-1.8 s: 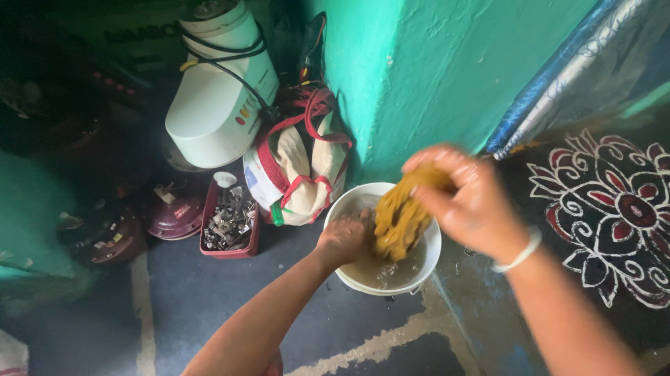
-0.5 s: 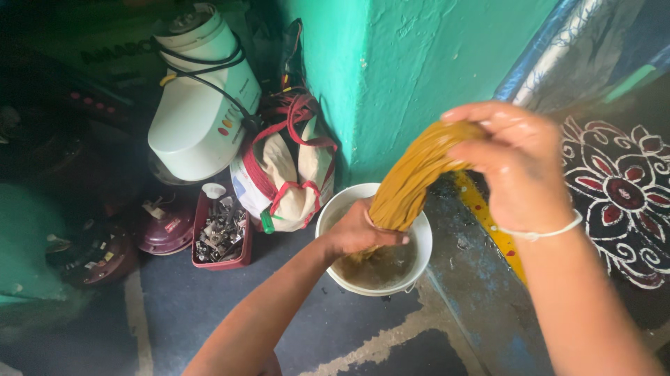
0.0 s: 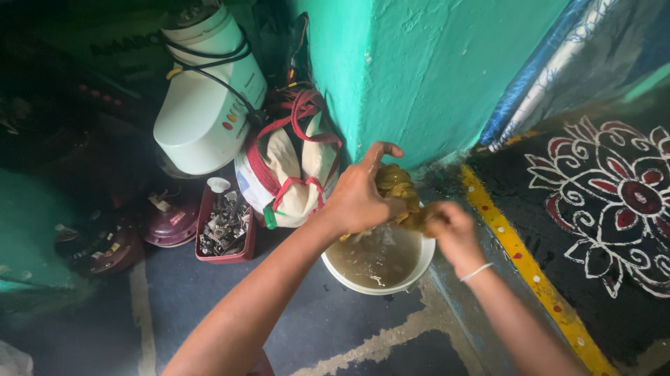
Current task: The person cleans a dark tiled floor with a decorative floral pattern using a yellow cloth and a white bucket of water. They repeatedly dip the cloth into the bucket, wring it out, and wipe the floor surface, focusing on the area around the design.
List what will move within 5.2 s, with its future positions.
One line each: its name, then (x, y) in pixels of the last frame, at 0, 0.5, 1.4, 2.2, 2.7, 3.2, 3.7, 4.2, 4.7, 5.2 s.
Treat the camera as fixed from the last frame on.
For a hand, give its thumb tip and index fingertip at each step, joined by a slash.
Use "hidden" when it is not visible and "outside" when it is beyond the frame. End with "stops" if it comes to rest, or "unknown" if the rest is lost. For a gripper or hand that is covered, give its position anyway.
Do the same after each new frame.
yellow cloth: (399, 198) (381, 235) (392, 242) (397, 234) (393, 234) (393, 243) (380, 251) (384, 230) (397, 241) (388, 246)
left hand: (404, 207)/(397, 156) (394, 243)/(381, 186) (380, 257)/(409, 244) (413, 264)/(400, 253) (402, 252)/(412, 249) (403, 273)/(421, 266) (404, 260)/(404, 244) (406, 247)/(397, 241) (393, 283)/(416, 275) (417, 255)/(417, 236)
right hand: (433, 219)/(432, 204) (373, 253)/(378, 207) (386, 258)/(394, 214) (398, 200)/(409, 201) (437, 190)/(404, 176) (398, 190)/(395, 186) (375, 189)/(375, 196) (396, 182)/(390, 189) (406, 211)/(391, 192) (362, 186)/(366, 190)

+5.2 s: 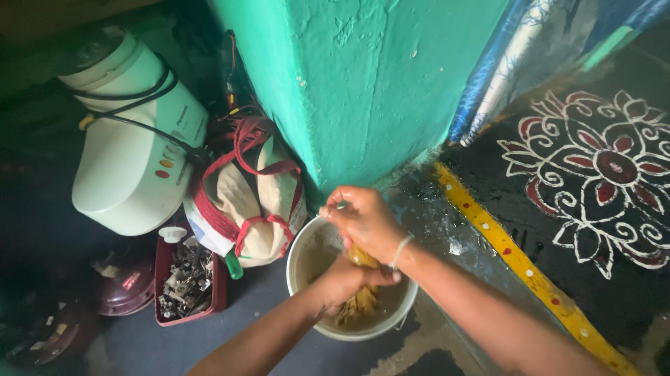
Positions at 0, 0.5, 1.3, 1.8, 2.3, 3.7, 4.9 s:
yellow cloth: (362, 274) (361, 295) (362, 236) (347, 274) (357, 278) (361, 297) hidden
left hand: (394, 279)/(393, 254) (378, 234)/(373, 231) (336, 240)/(376, 254) (355, 254)/(369, 259) (355, 283)/(383, 282) (374, 295)/(393, 302) (370, 247)/(356, 250)
right hand: (323, 213)/(330, 216) (322, 200)/(329, 200) (363, 149)/(368, 152) (367, 274)/(367, 274) (378, 218)/(349, 205) (388, 200)/(357, 218) (335, 198)/(344, 198)

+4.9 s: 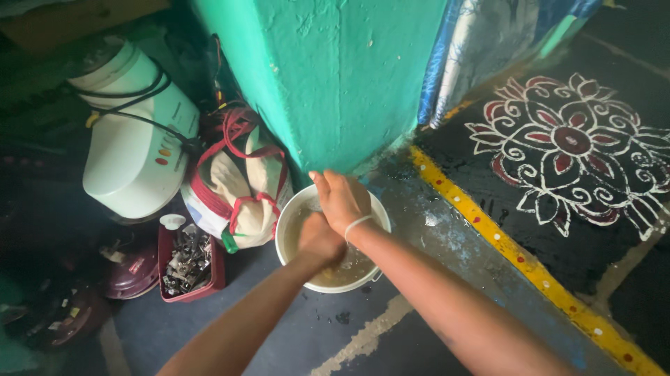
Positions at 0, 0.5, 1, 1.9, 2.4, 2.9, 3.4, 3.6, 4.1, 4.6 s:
yellow cloth: hidden (309, 184) (336, 193) (516, 154) (525, 191) outside (626, 263) (642, 264) (632, 276) (635, 283)
left hand: (351, 221)/(340, 227) (342, 178)/(326, 182) (365, 199)/(356, 193) (535, 166)/(497, 154) (530, 207)/(516, 177) (522, 123)/(513, 128) (600, 244)/(603, 239) (538, 167)/(533, 159) (592, 256)/(609, 250) outside
right hand: (315, 176)/(325, 178) (301, 214)/(313, 196) (338, 251)/(337, 240) (518, 203)/(513, 206) (535, 214)/(504, 189) outside outside outside outside outside/(659, 272)

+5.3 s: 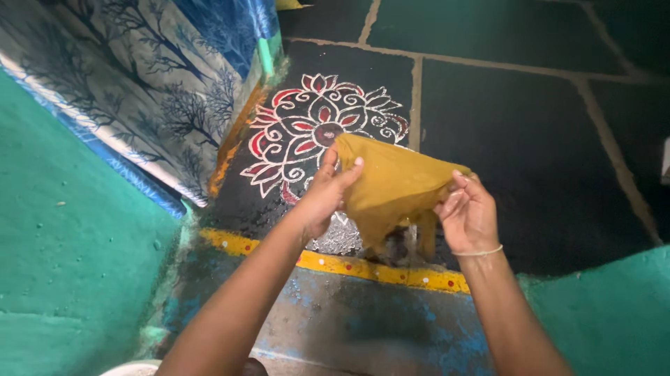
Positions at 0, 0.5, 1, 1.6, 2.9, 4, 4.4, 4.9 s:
yellow cloth: (396, 190) (389, 163) (392, 180) (467, 187) (451, 142) (317, 119) (453, 175) (397, 153)
left hand: (359, 160)/(346, 141) (201, 114)/(198, 114) (188, 135)/(175, 132) (322, 197)/(313, 180) (296, 169)/(262, 167) (298, 167)/(263, 165) (294, 179)/(262, 173) (273, 227)/(246, 215)
right hand: (464, 179)/(465, 184) (602, 145)/(608, 135) (616, 127)/(607, 116) (527, 134)/(535, 124) (421, 126)/(432, 121) (313, 129)/(306, 118) (440, 182)/(446, 167) (364, 153)/(379, 143)

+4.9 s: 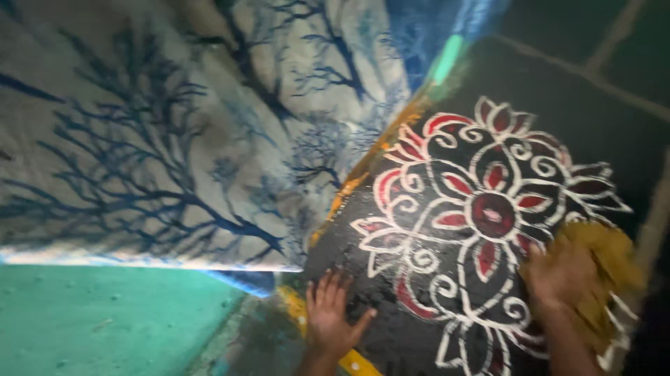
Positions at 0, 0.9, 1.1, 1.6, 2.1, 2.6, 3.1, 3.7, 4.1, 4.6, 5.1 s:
yellow cloth: (588, 277) (351, 273) (344, 277) (309, 302) (341, 315) outside outside (403, 351) (528, 278) outside (491, 224)
left hand: (374, 311)/(347, 276) (348, 317)/(294, 291) (330, 327)/(267, 310) (336, 350)/(285, 302) (333, 356)/(279, 301) (312, 368)/(299, 315) outside/(363, 345) outside/(338, 352) outside/(338, 349) outside/(337, 348) outside/(338, 350)
right hand: (530, 245)/(561, 243) (319, 305)/(314, 266) (313, 305)/(311, 264) (285, 319)/(280, 289) (326, 355)/(316, 323) outside outside outside/(360, 358) (505, 271)/(511, 261) outside (459, 221)/(471, 207)

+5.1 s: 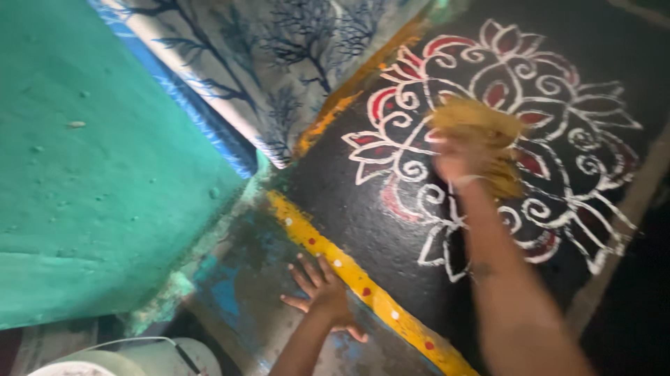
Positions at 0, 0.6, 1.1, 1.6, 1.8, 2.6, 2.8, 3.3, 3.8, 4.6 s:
yellow cloth: (476, 144) (460, 204) outside outside (437, 309) outside outside (494, 272) outside (483, 320)
left hand: (367, 337)/(314, 256) (374, 329)/(317, 256) (366, 314)/(311, 245) (364, 313)/(309, 245) (365, 313)/(309, 246) (403, 282)/(367, 250) (405, 285)/(369, 253) (404, 281)/(372, 253) (390, 280)/(363, 257) (403, 285)/(376, 250)
right hand: (445, 141)/(458, 129) (442, 231)/(440, 209) outside (516, 361)/(551, 350) (403, 319)/(410, 296) outside (644, 370)/outside (447, 272)/(479, 251) outside (446, 333)/(465, 318)

